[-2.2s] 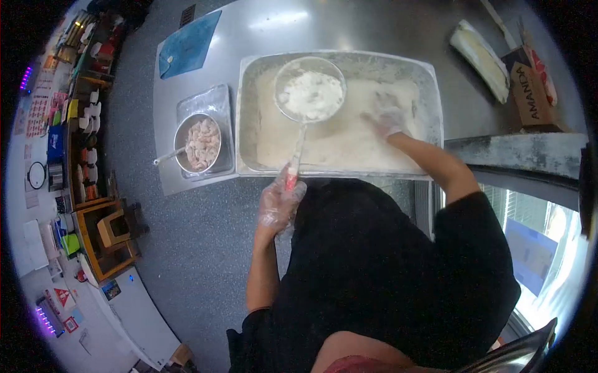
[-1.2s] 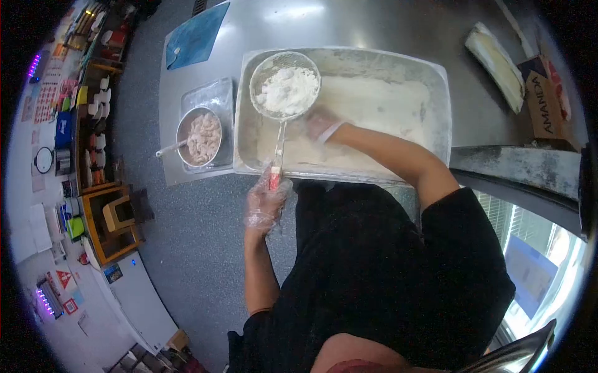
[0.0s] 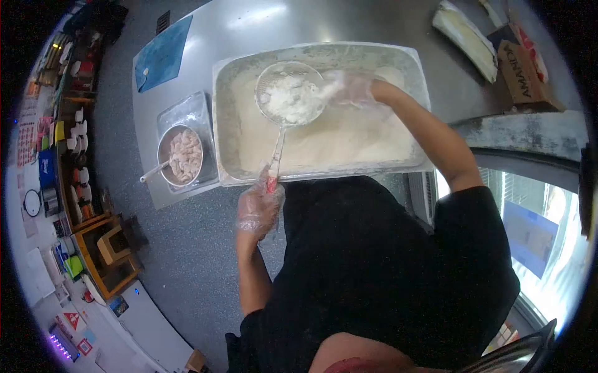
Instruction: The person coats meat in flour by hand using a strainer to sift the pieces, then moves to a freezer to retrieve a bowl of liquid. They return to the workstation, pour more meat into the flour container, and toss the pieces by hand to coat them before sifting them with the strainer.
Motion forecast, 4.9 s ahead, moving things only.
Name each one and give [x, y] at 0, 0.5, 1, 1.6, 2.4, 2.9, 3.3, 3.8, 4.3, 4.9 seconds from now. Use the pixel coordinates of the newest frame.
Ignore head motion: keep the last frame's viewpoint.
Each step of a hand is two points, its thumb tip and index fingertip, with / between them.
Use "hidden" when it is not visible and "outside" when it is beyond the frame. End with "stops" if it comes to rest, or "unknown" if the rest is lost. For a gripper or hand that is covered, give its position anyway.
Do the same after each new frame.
wire strainer with red handle: [291, 96] [296, 93] [279, 95] [286, 97] [262, 96] [289, 95] [305, 90] [306, 85] [323, 92] [341, 98]
handful of floured meat pieces: [293, 99] [296, 97] [277, 100] [287, 100] [261, 98] [288, 95] [300, 91] [313, 88] [315, 88] [349, 89]
left hand: [277, 192]/[266, 165] [281, 187]/[271, 161] [273, 190]/[261, 168] [284, 196]/[275, 178] [290, 200]/[281, 190] [291, 200]/[280, 184] [297, 194]/[285, 174] [311, 196]/[300, 177] [303, 200]/[295, 181] [301, 196]/[301, 176]
right hand: [324, 104]/[322, 89] [353, 132]/[372, 103] [339, 134]/[344, 129] [346, 92]/[348, 85] [330, 134]/[330, 132] [337, 131]/[343, 126] [334, 74]/[337, 61] [370, 64]/[342, 60] [312, 97]/[312, 73] [332, 91]/[332, 85]

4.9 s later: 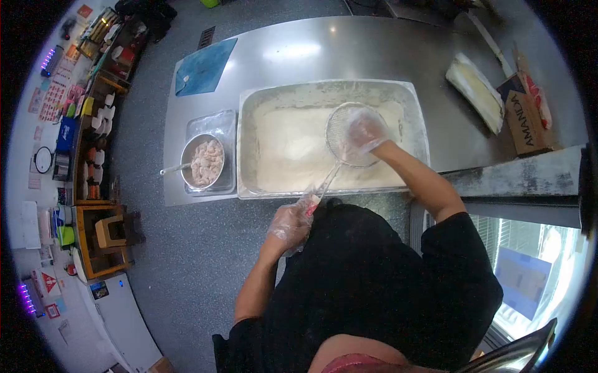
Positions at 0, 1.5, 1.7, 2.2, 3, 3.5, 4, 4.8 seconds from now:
wire strainer with red handle: [353, 137] [364, 136] [364, 134] [373, 136] [368, 143] [368, 143] [368, 143] hidden
metal bowl of meat pieces: [203, 161] [203, 161] [203, 161] [203, 161] [203, 161] [209, 163] [188, 184] [167, 195]
long metal spoon: [178, 168] [178, 168] [178, 168] [178, 168] [178, 168] [178, 168] [167, 193] [157, 222]
handful of floured meat pieces: [362, 131] [381, 142] [384, 137] [390, 116] [378, 123] [202, 157] hidden hidden
left hand: [304, 215]/[307, 198] [310, 199]/[306, 187] [309, 196]/[307, 189] [341, 191]/[331, 184] [211, 173]/[211, 179] [207, 180]/[210, 176] [187, 200]/[191, 201] [180, 213]/[184, 212]
right hand: [347, 131]/[347, 125] [373, 147]/[368, 141] [378, 140]/[375, 137] [392, 121]/[394, 117] [374, 107]/[367, 109] [202, 153]/[206, 146] [193, 163]/[194, 150] [125, 148]/[130, 164]

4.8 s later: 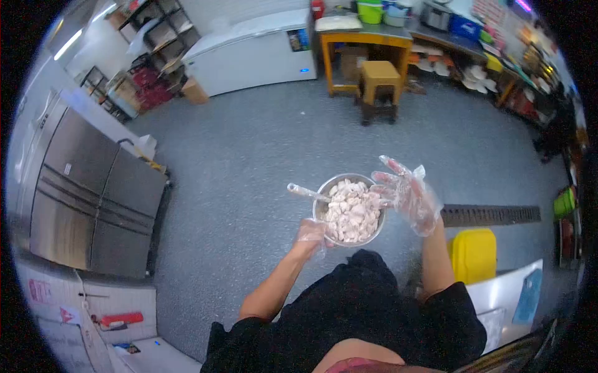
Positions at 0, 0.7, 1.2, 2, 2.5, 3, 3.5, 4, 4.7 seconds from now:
metal bowl of meat pieces: [349, 210] [348, 206] [350, 209] [342, 206] [343, 201] stops
long metal spoon: [312, 194] [307, 203] [327, 204] [358, 205] [362, 209] [358, 214] [363, 220] [369, 224] [355, 216]
clear plastic tub: hidden hidden [188, 176] [188, 176] [188, 176] [188, 176] [191, 156] [265, 94] [306, 97]
left hand: [330, 226]/[331, 228] [324, 219]/[327, 224] [326, 214]/[328, 213] [326, 220]/[326, 215] [328, 216]/[330, 211] [275, 221]/[276, 210] [166, 177]/[167, 172] [225, 107]/[228, 105] [334, 205]/[336, 195]
right hand: [413, 170]/[386, 160] [299, 199]/[279, 195] [317, 192]/[314, 179] [380, 218]/[375, 212] [384, 226]/[386, 224] [375, 228]/[379, 228] [373, 228]/[378, 233] [372, 231]/[367, 249] [367, 233]/[373, 240]

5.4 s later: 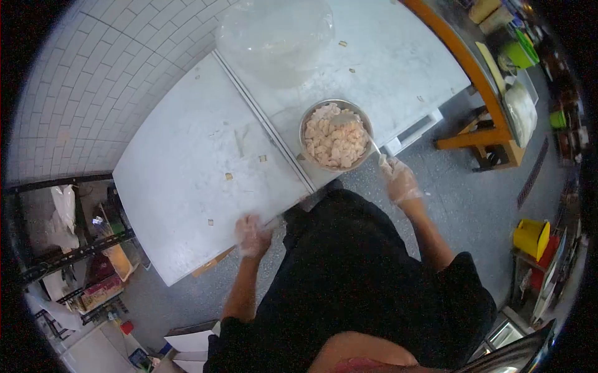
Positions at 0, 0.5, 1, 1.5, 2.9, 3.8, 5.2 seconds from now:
long metal spoon: [367, 137] [364, 142] [365, 142] [374, 142] [352, 170] [359, 157] [197, 164]
white chest freezer lid: [210, 168] [209, 168] [214, 168] [212, 171] [99, 131] stops
left hand: [268, 222]/[257, 214] [251, 233]/[248, 225] [235, 240]/[238, 235] [215, 242]/[216, 238] [269, 119]/[279, 115] [335, 102]/[347, 112] [190, 223]/[189, 219]
right hand: [382, 156]/[385, 162] [377, 166]/[384, 171] [378, 162]/[385, 169] [387, 160]/[397, 171] [366, 176]/[355, 183] [363, 174]/[357, 181] [211, 161]/[215, 161]

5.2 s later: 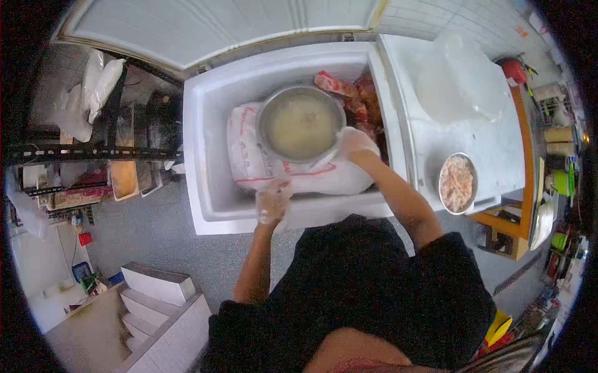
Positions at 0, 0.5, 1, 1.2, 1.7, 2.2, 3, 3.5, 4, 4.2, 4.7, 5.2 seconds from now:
metal bowl of meat pieces: [458, 184] [458, 184] [460, 185] [452, 176] [301, 104] [272, 129] [272, 122] [267, 126] [276, 127] [282, 125] [266, 128] [299, 133]
long metal spoon: [327, 130] [327, 132] [326, 134] [325, 140] [324, 136] [323, 131] [342, 124] [329, 147] [320, 123] [308, 123] [255, 156] [264, 176]
left hand: [289, 188]/[288, 182] [368, 135]/[365, 132] [445, 183]/[445, 186] [433, 178]/[436, 178] [293, 124]/[294, 123] [270, 141]/[275, 141] [274, 141]/[275, 141] [273, 145]/[274, 144] [286, 149]/[285, 149] [284, 142]/[285, 139] [259, 144]/[266, 138] [288, 140]/[303, 132]
right hand: [349, 138]/[348, 138] [325, 134]/[320, 134] [340, 142]/[335, 140] [338, 138]/[333, 137] [347, 141]/[349, 140] [335, 131]/[349, 137] [355, 132]/[358, 135] [341, 145]/[345, 144] [339, 126]/[345, 128] [323, 140]/[329, 137] [259, 167]/[269, 172] [259, 206]/[270, 202]

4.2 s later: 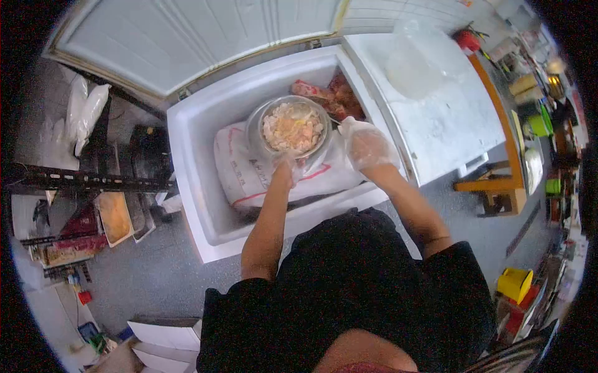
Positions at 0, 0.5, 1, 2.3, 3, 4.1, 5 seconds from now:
metal bowl of meat pieces: [292, 128] [280, 132] [313, 133] [353, 98] [353, 98] [353, 98] [438, 147]
long metal spoon: [329, 118] [286, 158] [312, 170] [364, 117] [400, 131] [401, 125] [450, 138]
white chest freezer lid: [187, 37] [187, 37] [187, 37] outside [194, 53] [272, 70] hidden
left hand: [295, 145]/[293, 142] [275, 150]/[279, 144] [301, 141]/[313, 131] unknown
right hand: [347, 131]/[349, 128] [295, 167]/[303, 171] [312, 201]/[319, 196] [359, 142]/[362, 141] [407, 158]/[403, 161] [405, 149]/[399, 155] [434, 161]/[446, 164]

